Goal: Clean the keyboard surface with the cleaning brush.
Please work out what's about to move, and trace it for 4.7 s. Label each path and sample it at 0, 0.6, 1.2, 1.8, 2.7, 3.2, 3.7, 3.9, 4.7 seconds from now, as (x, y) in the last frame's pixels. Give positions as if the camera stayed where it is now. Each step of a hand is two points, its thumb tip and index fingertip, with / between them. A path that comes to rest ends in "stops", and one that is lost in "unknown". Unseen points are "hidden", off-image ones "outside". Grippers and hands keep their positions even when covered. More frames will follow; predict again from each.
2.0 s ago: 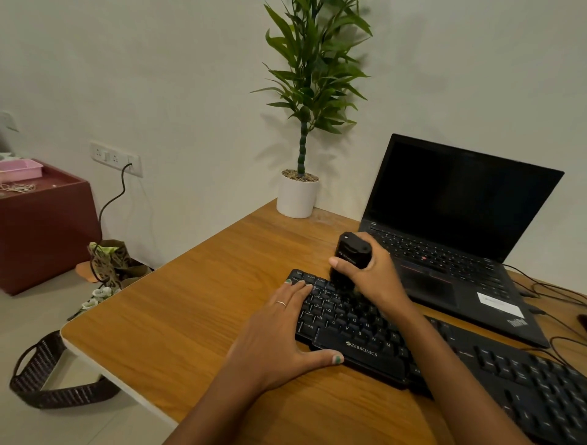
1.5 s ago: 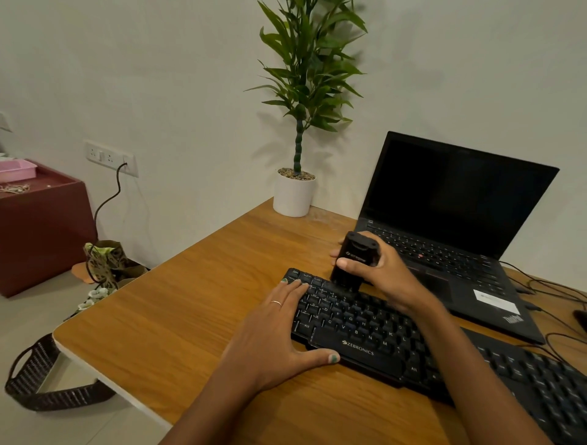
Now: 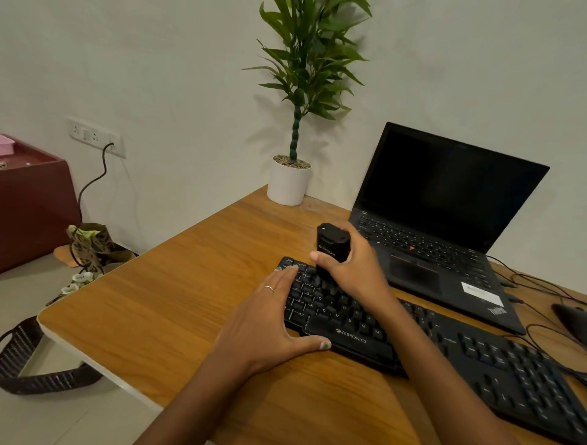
black cleaning brush: (331, 252) (347, 253) (335, 256) (324, 270) (325, 273) (317, 282) (325, 271) (321, 275) (311, 272)
right hand: (308, 250)/(320, 228) (328, 242)/(345, 227) (319, 267)/(326, 221) (313, 279)/(311, 228) (312, 287)/(309, 233) (308, 299)/(295, 241) (313, 285)/(305, 232) (314, 289)/(304, 236) (301, 284)/(296, 230)

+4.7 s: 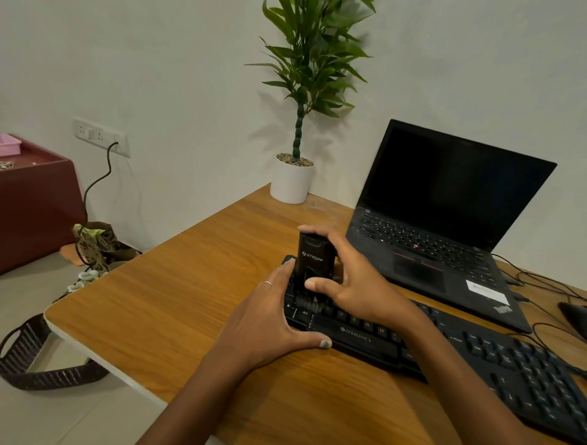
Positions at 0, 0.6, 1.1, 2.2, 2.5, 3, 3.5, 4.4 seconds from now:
black cleaning brush: (314, 269) (311, 265) (329, 258) (343, 246) (331, 242) (328, 243) (325, 241) (324, 253)
left hand: (337, 344)/(311, 256) (336, 341)/(317, 260) (334, 341)/(296, 249) stops
right hand: (304, 282)/(299, 227) (301, 276)/(301, 221) (316, 266)/(319, 216) (330, 253)/(341, 208) (319, 251)/(327, 205) (319, 252)/(325, 206) (314, 251)/(321, 206) (316, 259)/(311, 214)

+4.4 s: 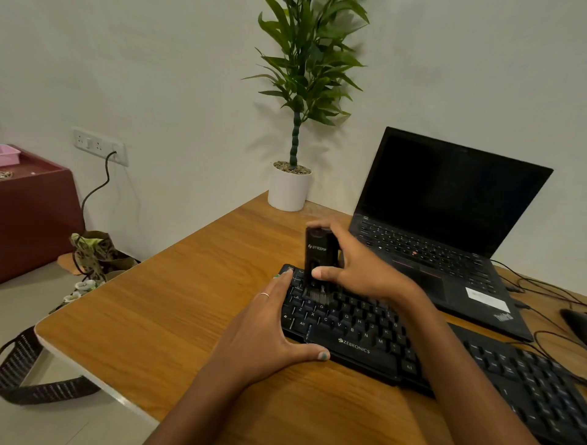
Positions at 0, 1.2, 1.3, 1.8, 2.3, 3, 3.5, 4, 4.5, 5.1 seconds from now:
black cleaning brush: (321, 262) (317, 260) (316, 263) (316, 254) (320, 253) (313, 255) (316, 248) (307, 248) (316, 249) (314, 247)
right hand: (313, 269)/(308, 223) (305, 267)/(306, 222) (305, 268)/(305, 223) (305, 262)/(312, 215) (308, 261)/(311, 216) (303, 265)/(299, 218) (308, 255)/(317, 214) (297, 256)/(296, 213) (309, 256)/(310, 214) (306, 257)/(309, 214)

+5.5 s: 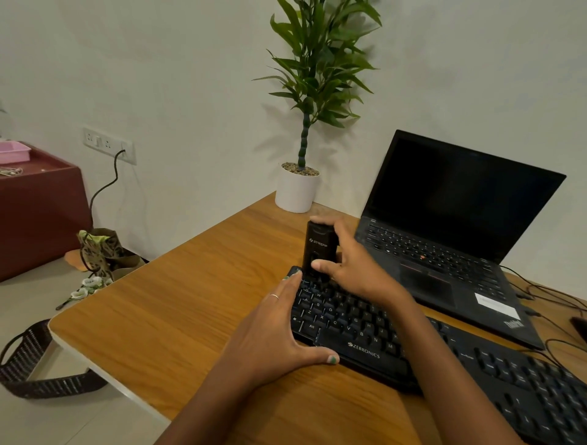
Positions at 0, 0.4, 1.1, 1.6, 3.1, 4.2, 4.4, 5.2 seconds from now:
black cleaning brush: (319, 252) (319, 256) (315, 253) (312, 252) (309, 266) (321, 254) (302, 265) (322, 243)
left hand: (342, 357)/(304, 261) (343, 351)/(294, 257) (342, 349)/(288, 255) (343, 348)/(289, 254) (340, 349)/(284, 259) (340, 343)/(283, 257) (341, 341)/(274, 250) (342, 343)/(272, 250)
right hand: (313, 262)/(312, 218) (312, 266)/(308, 221) (309, 262)/(307, 219) (304, 259)/(309, 218) (305, 269)/(294, 226) (313, 260)/(315, 215) (299, 268)/(297, 223) (317, 252)/(312, 213)

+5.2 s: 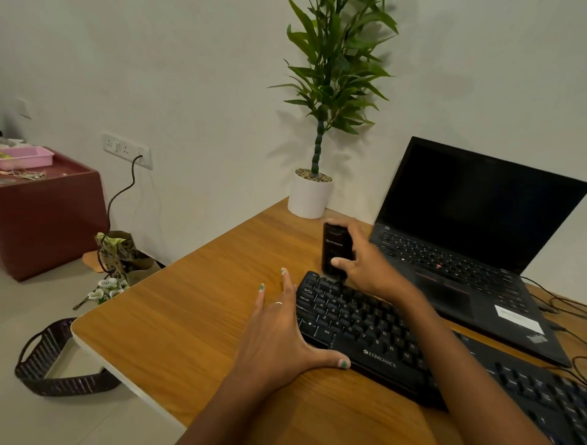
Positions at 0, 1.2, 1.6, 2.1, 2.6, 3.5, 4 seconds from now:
black cleaning brush: (337, 251) (318, 281) (336, 294) (325, 278) (335, 266) (488, 306) outside
left hand: (359, 354)/(286, 258) (344, 356)/(272, 253) (346, 352)/(267, 249) (348, 351)/(270, 248) (344, 349)/(269, 249) (351, 356)/(299, 261) (356, 362)/(334, 294)
right hand: (331, 260)/(327, 220) (312, 290)/(315, 239) (332, 303)/(330, 253) (319, 284)/(322, 236) (326, 272)/(330, 228) (486, 304)/(534, 277) outside

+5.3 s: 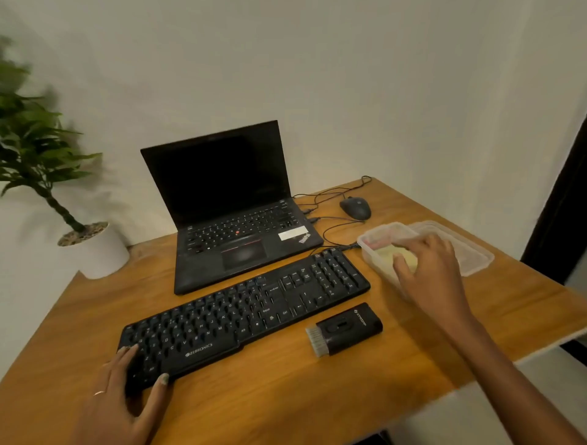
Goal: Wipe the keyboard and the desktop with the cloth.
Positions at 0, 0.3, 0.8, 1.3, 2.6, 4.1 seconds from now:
pale yellow cloth: (393, 258) (386, 254) (386, 256) (386, 241) (322, 263) (298, 281)
left hand: (172, 376)/(140, 346) (171, 379)/(150, 348) (170, 380)/(154, 346) (217, 356)/(195, 319) (285, 331)/(253, 269) (284, 331)/(252, 269)
right hand: (397, 254)/(392, 240) (384, 255)/(384, 252) (387, 253)/(392, 257) (387, 217)/(376, 209) (332, 277)/(313, 260) (297, 276)/(279, 270)

